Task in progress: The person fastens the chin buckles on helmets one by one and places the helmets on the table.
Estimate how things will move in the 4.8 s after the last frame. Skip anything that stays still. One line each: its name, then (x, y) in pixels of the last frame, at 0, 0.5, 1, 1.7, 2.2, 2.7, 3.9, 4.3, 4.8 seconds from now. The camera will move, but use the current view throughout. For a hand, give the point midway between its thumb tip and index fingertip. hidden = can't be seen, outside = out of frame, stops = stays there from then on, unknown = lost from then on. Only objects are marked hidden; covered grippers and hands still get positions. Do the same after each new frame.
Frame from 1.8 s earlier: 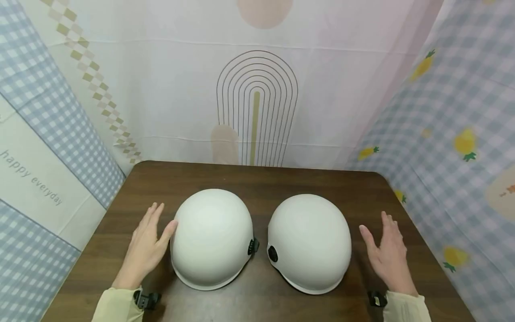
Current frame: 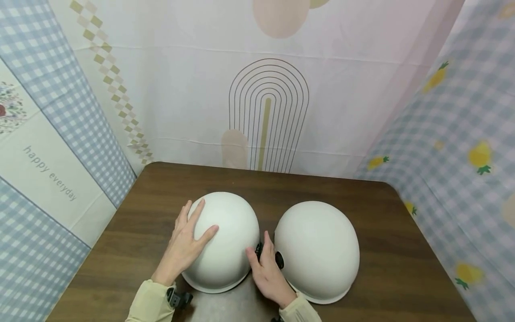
right hand: (260, 236) (257, 238) (255, 239) (251, 237) (252, 236) (250, 236) (250, 233) (249, 232) (249, 229)

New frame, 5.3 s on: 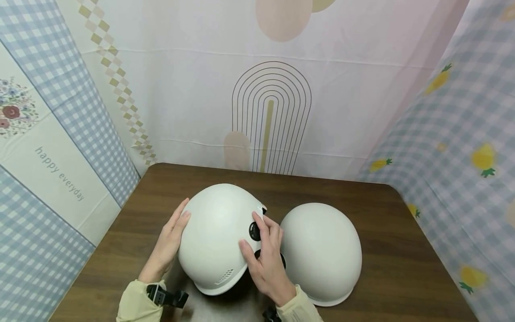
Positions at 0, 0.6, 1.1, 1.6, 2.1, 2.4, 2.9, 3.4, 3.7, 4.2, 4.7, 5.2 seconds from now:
right hand: (249, 226) (248, 224) (249, 222) (248, 220) (249, 219) (248, 219) (246, 219) (244, 219) (243, 218) (243, 219) (238, 216) (237, 216)

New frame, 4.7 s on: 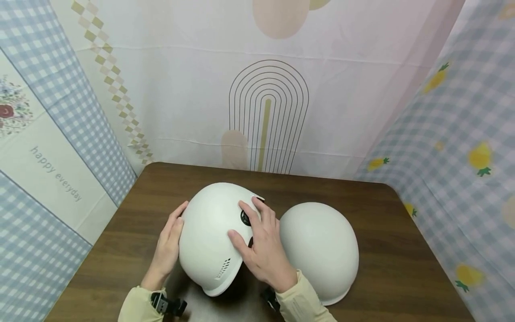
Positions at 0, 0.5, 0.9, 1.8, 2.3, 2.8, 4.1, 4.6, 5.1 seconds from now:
left hand: (187, 210) (195, 211) (200, 212) (199, 212) (198, 211) (218, 208) (226, 214) (222, 212) (228, 212)
right hand: (237, 216) (236, 216) (234, 215) (235, 211) (237, 208) (236, 210) (247, 205) (240, 205) (245, 203)

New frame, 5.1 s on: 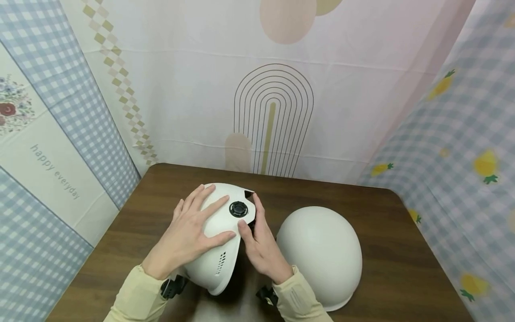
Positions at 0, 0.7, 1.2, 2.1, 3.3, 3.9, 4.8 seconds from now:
white helmet with chin strap: (216, 236) (211, 235) (211, 236) stops
left hand: (232, 215) (225, 213) (225, 214) (213, 213) (206, 208) (200, 208) (194, 208)
right hand: (249, 206) (242, 219) (229, 242) (220, 253) (222, 254) (223, 252) (228, 249)

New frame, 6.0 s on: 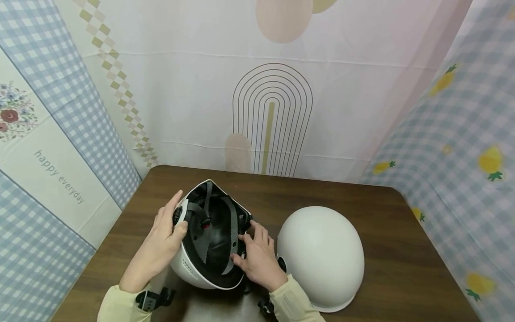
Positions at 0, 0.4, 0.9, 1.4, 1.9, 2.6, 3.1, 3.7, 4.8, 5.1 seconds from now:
white helmet with chin strap: (212, 236) (215, 234) (212, 236) (212, 239) (210, 241) (211, 249) stops
left hand: (188, 206) (187, 213) (183, 217) (183, 221) (179, 224) (187, 225) (202, 234) (196, 234) (195, 230) (192, 228)
right hand: (238, 246) (247, 236) (247, 232) (247, 230) (243, 231) (257, 227) (266, 244) (260, 268) (267, 246) (272, 241)

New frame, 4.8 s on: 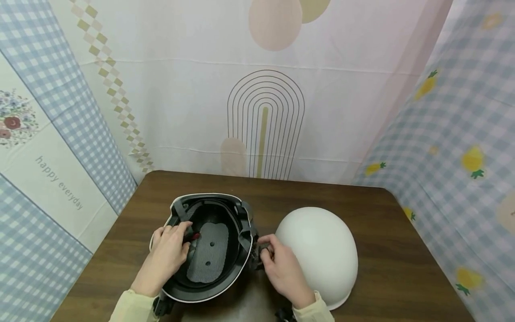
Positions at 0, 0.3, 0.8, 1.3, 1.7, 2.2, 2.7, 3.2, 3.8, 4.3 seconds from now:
left hand: (191, 232) (189, 230) (189, 230) (187, 227) (194, 231) (201, 229) (202, 226) (206, 228) (208, 232) (210, 234)
right hand: (263, 246) (268, 241) (266, 238) (268, 230) (249, 232) (227, 238) (221, 241) (220, 232) stops

